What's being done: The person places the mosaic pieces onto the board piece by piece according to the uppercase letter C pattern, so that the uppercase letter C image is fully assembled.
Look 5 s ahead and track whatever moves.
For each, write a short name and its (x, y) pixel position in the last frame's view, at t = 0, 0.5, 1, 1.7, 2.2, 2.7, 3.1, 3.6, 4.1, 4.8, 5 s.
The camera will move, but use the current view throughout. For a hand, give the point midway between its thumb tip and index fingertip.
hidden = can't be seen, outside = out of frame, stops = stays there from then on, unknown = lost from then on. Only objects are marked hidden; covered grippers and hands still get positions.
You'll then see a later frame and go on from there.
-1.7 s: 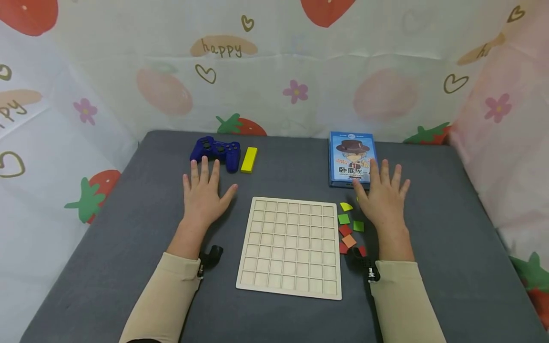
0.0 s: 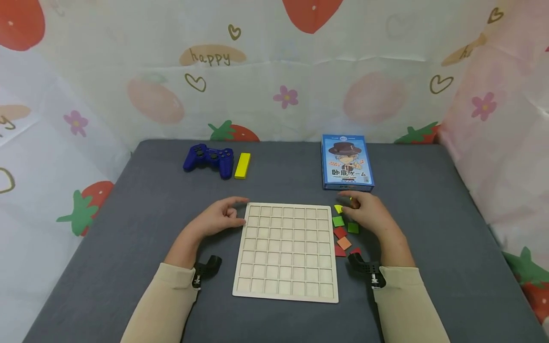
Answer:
yellow quarter-circle tile: (339, 209) (340, 208) (340, 200) (324, 199) (308, 208) (299, 218) (300, 221) stops
right hand: (332, 199) (331, 205) (330, 200) (315, 199) (300, 207) (292, 217) (293, 220) (292, 220) (296, 212) (320, 198) (328, 199)

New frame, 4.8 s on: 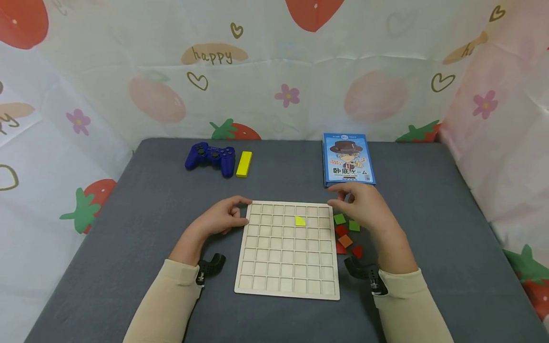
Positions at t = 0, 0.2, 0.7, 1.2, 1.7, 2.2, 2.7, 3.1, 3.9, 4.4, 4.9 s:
red square tile: (341, 230) (341, 230) (341, 230) (341, 230) (342, 229) (339, 219) (339, 205) (332, 201) (300, 204) (289, 214) (289, 219)
right hand: (321, 196) (329, 197) (336, 217) (334, 226) (335, 225) (334, 216) (334, 205) (326, 201) (297, 203) (287, 212) (288, 216)

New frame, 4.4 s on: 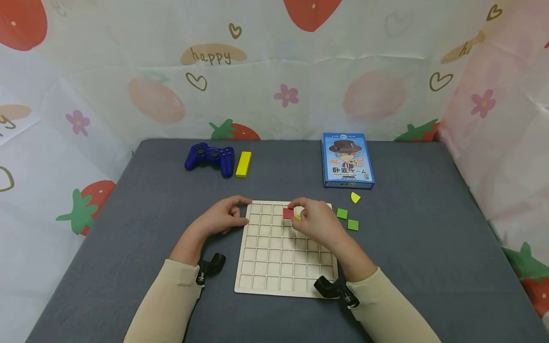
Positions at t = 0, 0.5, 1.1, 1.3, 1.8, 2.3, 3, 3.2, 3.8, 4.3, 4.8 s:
right hand: (287, 211) (287, 216) (287, 215) (287, 211) (296, 202) (314, 191) (346, 188) (349, 193) (345, 194) stops

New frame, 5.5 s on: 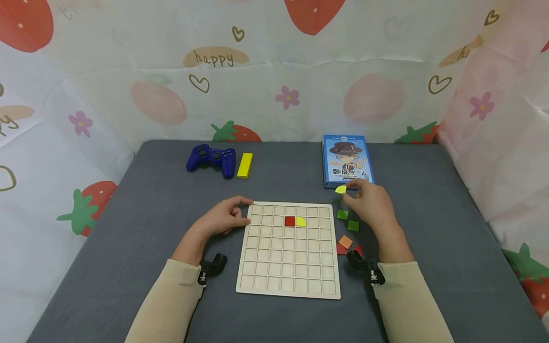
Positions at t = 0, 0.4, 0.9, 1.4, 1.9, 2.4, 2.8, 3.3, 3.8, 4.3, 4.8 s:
yellow quarter-circle tile: (341, 190) (336, 185) (315, 190) (292, 202) (278, 215) (278, 220) stops
right hand: (339, 190) (332, 185) (313, 190) (292, 202) (278, 214) (277, 217) (276, 216) (277, 216) (283, 205) (308, 188) (332, 184)

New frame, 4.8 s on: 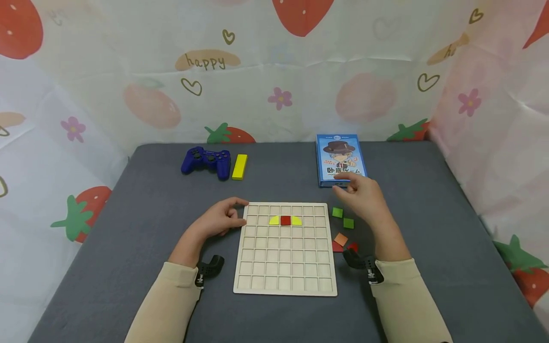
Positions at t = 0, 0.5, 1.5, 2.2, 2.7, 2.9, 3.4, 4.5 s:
green square tile: (337, 212) (337, 212) (338, 196) (324, 190) (297, 205) (286, 213) (274, 226) (274, 231)
right hand: (326, 182) (333, 207) (334, 198) (322, 193) (298, 206) (288, 213) (274, 224) (273, 227)

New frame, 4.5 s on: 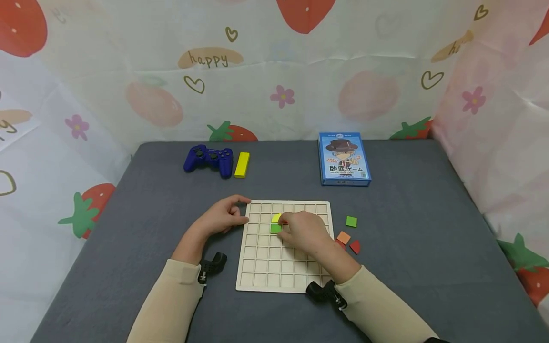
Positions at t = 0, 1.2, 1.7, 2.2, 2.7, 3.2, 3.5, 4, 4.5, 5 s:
green square tile: (351, 221) (351, 221) (351, 221) (351, 221) (351, 222) (351, 220) (350, 216) (350, 203) (334, 204) (313, 213)
right hand: (275, 225) (298, 198) (319, 189) (336, 189) (340, 211) (340, 219) (340, 216) (340, 203) (325, 204) (305, 213)

